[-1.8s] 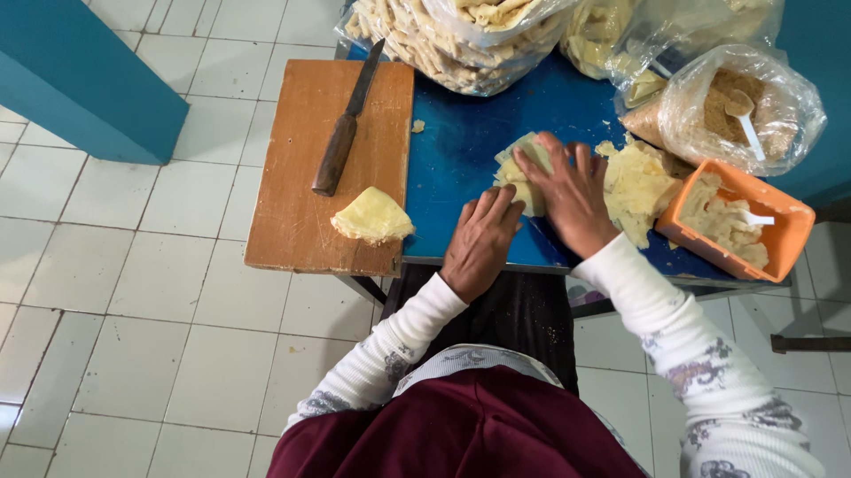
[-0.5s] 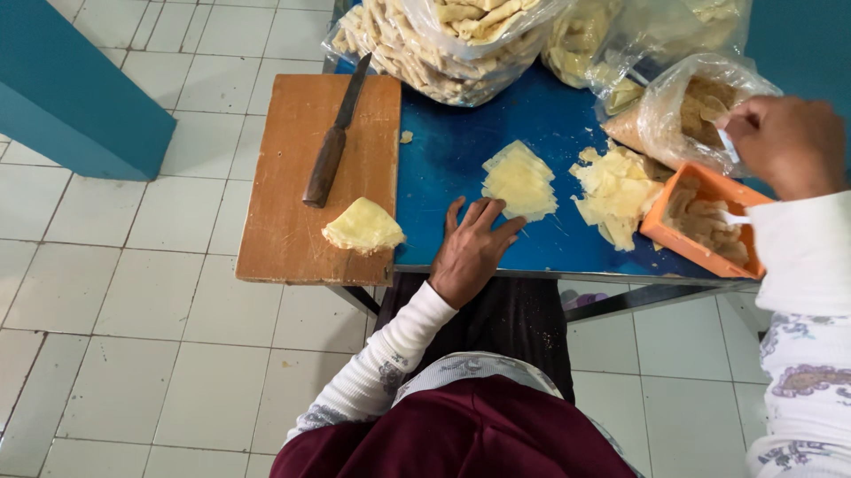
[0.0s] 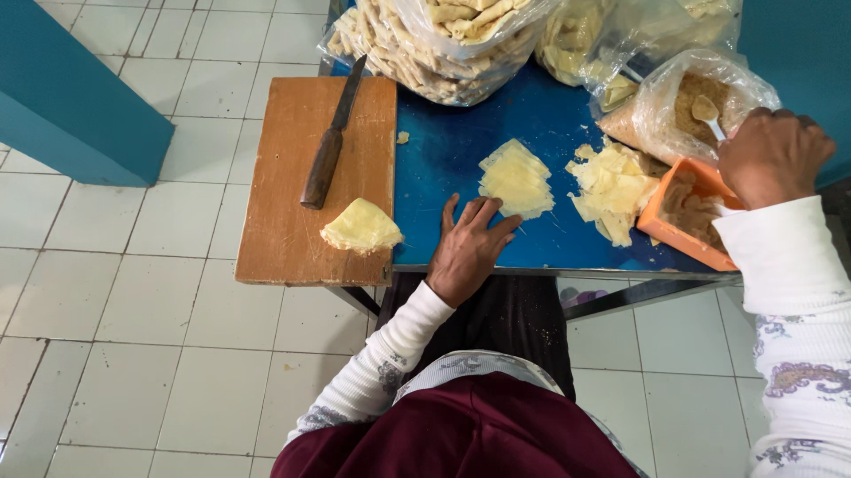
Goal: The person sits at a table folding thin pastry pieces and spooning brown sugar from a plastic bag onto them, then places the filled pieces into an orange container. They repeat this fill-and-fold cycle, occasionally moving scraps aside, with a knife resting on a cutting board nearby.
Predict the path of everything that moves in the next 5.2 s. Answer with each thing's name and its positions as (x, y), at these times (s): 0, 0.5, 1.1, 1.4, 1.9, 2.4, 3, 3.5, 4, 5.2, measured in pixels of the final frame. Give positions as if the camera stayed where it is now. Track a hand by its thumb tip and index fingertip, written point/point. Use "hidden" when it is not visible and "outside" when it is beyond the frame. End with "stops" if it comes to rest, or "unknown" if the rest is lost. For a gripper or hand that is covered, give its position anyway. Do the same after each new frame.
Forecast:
white plastic spoon: (714, 125) (726, 122) (753, 130) (726, 124) (716, 133) (715, 131) (720, 131) (543, 200) (544, 196) (707, 131)
left hand: (510, 238)/(517, 218) (513, 239)/(518, 217) (511, 239)/(517, 219) (509, 239)/(516, 218) (507, 239)/(514, 218) (506, 237)/(515, 217) (506, 239)/(514, 219) (501, 213)/(481, 203) (497, 208)/(490, 204) (499, 208)/(496, 170)
right hand: (722, 136)/(747, 138) (748, 126)/(751, 127) (779, 150)/(777, 146) (756, 148)/(754, 146) (746, 149)/(739, 143) (748, 149)/(742, 143) (749, 151)/(744, 143) (575, 202)/(570, 194) (581, 203)/(576, 200) (548, 206)/(553, 201)

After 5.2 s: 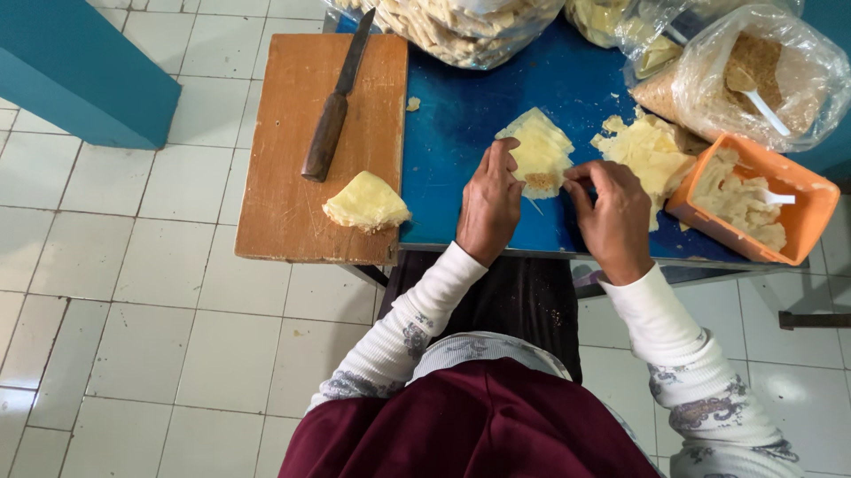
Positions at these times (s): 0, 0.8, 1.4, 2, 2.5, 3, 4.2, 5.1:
thin pastry piece: (537, 153) (538, 152) (536, 151) (537, 150) (537, 147) (540, 149) (533, 147) (588, 103)
left hand: (515, 183)/(514, 141) (511, 169)/(510, 133) (500, 175)/(498, 123) (509, 162)/(501, 118) (537, 188)/(530, 152) (523, 165)/(529, 160) (512, 183)/(522, 160) (530, 195)/(531, 170)
right hand: (567, 182)/(573, 176) (562, 190)/(559, 177) (556, 188)/(554, 179) (556, 188)/(554, 177) (558, 179)/(558, 173) (550, 167)/(559, 163) (555, 175)/(539, 148) (593, 98)/(593, 59)

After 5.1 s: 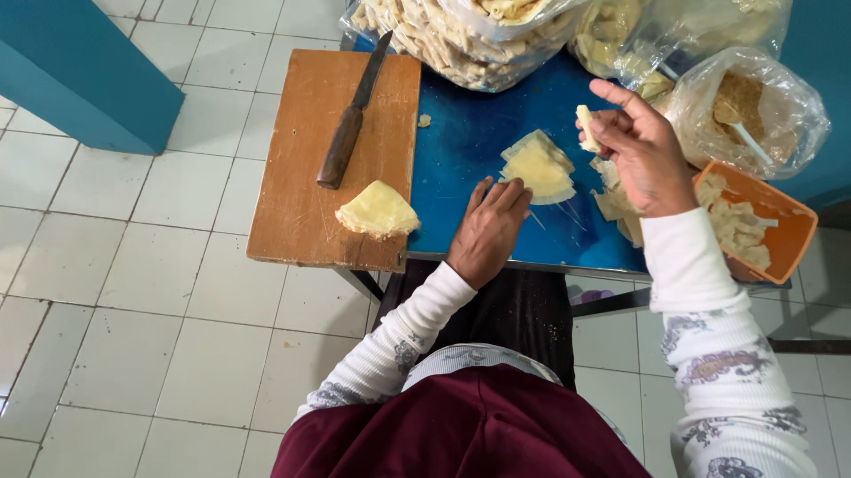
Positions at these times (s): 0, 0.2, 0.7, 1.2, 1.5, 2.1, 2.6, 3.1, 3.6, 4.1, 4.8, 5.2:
wooden-handled knife: (354, 109) (354, 109) (354, 109) (354, 109) (354, 109) (354, 109) (390, 141) (421, 170) (419, 187) (429, 199) (378, 115) (376, 111)
thin pastry piece: (586, 129) (575, 163) (554, 202) (543, 212) (536, 218) (415, 209) (365, 138) (378, 145) (375, 148) (378, 152) (383, 159) (441, 173)
left hand: (529, 213)/(530, 189) (537, 203)/(532, 163) (540, 209)/(540, 198) (536, 218)/(540, 208) (539, 222)/(537, 220) (433, 210)/(426, 197) (378, 132)/(360, 129) (385, 150)/(371, 136) (382, 145)/(376, 139) (382, 136)/(373, 131) (381, 143)/(395, 138) (441, 166)/(443, 161)
right hand: (591, 124)/(591, 89) (587, 153)/(572, 128) (579, 196)/(570, 178) (557, 210)/(550, 197) (548, 231)/(536, 209) (421, 154)/(399, 133) (411, 127)/(418, 115) (451, 218)/(442, 173) (444, 225)/(433, 181) (455, 238)/(444, 192) (402, 137)/(387, 107) (447, 169)/(446, 156)

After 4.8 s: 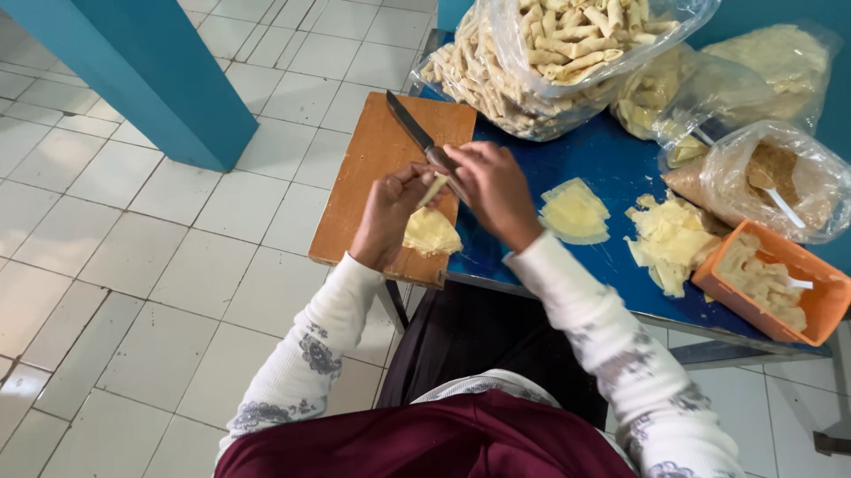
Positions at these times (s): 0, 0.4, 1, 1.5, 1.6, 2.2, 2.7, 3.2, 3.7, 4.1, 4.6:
plastic bag of brown sugar: (765, 179) (765, 179) (765, 179) (765, 179) (765, 179) (751, 185) (759, 187) (755, 195) (751, 189) (779, 184) (779, 184)
thin pastry piece: (432, 190) (483, 207) hidden hidden hidden hidden hidden hidden hidden hidden hidden
left hand: (433, 176)/(446, 173) (484, 201)/(486, 198) (571, 211)/(565, 210) (591, 6)/outside (628, 86)/(616, 28) (580, 280)/(593, 257) (593, 285)/(606, 263) (626, 287)/(641, 260) (612, 305)/(630, 282) (613, 307)/(629, 284) (535, 230)/(523, 217)
right hand: (451, 173)/(441, 146) (490, 203)/(491, 192) (617, 201)/(608, 211) (674, 235)/(662, 207) (766, 176)/(804, 145) (786, 141)/(776, 138) (819, 132)/(809, 143) outside/(831, 150) (821, 153)/(755, 193) (790, 209)/outside (677, 226)/(667, 214)

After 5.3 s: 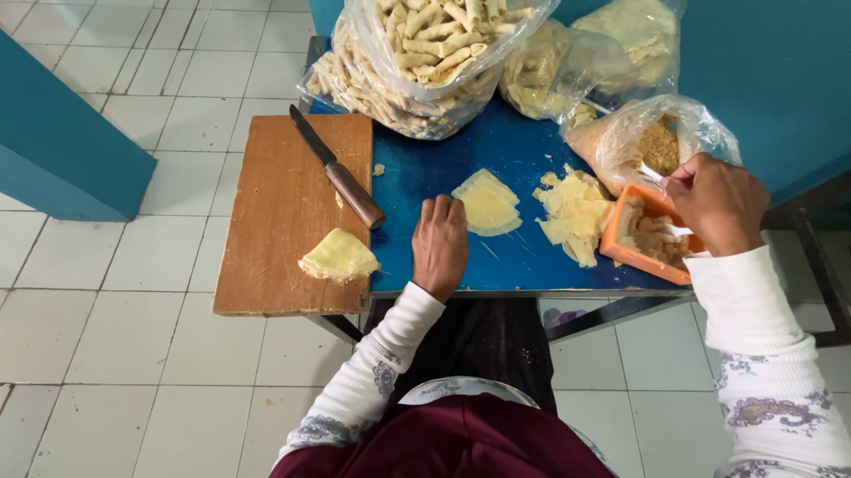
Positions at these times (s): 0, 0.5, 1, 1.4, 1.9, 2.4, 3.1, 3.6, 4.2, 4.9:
white plastic spoon: (652, 174) (655, 171) (672, 172) (572, 195) (512, 217) (515, 221) (667, 161) stops
left hand: (460, 218)/(458, 216) (462, 222)/(463, 211) (466, 224)/(460, 192) (466, 225)/(456, 190) (469, 224)/(465, 190) (477, 225)/(473, 191) (480, 231)/(480, 201) (486, 240)/(482, 209) (488, 247)/(482, 212) (490, 247)/(485, 219)
right hand: (668, 182)/(679, 182) (674, 181)/(673, 184) (695, 183)/(695, 176) (602, 205)/(598, 197) (535, 222)/(531, 222) (546, 226)/(542, 225) (594, 189)/(590, 190) (525, 223)/(528, 222) (517, 226)/(526, 223) (508, 232)/(502, 224)

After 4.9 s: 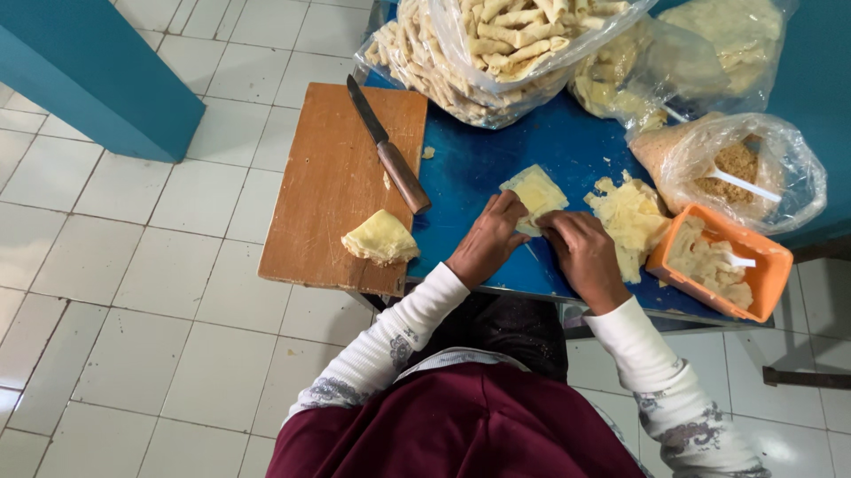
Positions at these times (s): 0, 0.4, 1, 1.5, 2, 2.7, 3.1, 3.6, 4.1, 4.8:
white plastic spoon: (738, 182) (738, 182) (738, 182) (738, 182) (738, 182) (738, 182) (738, 182) (738, 182) (721, 181) (724, 202)
thin pastry piece: (535, 198) (534, 192) (536, 197) (535, 199) (534, 202) (528, 186) (604, 128) hidden hidden hidden
left hand: (527, 242)/(526, 212) (518, 207)/(522, 204) (522, 211)/(526, 206) (531, 206)/(526, 202) (525, 212)/(528, 203) (523, 238)/(528, 212) (525, 233)/(529, 208) (525, 234)/(527, 210) (517, 234)/(520, 210) (516, 235)/(520, 210)
right hand: (548, 229)/(542, 221) (544, 202)/(546, 198) (549, 217)/(546, 199) (538, 209)/(539, 202) (538, 209)/(542, 203) (563, 196)/(534, 157) (605, 131)/(624, 97) (777, 69)/(770, 67) (739, 191)/(740, 194) (752, 213)/(756, 214)

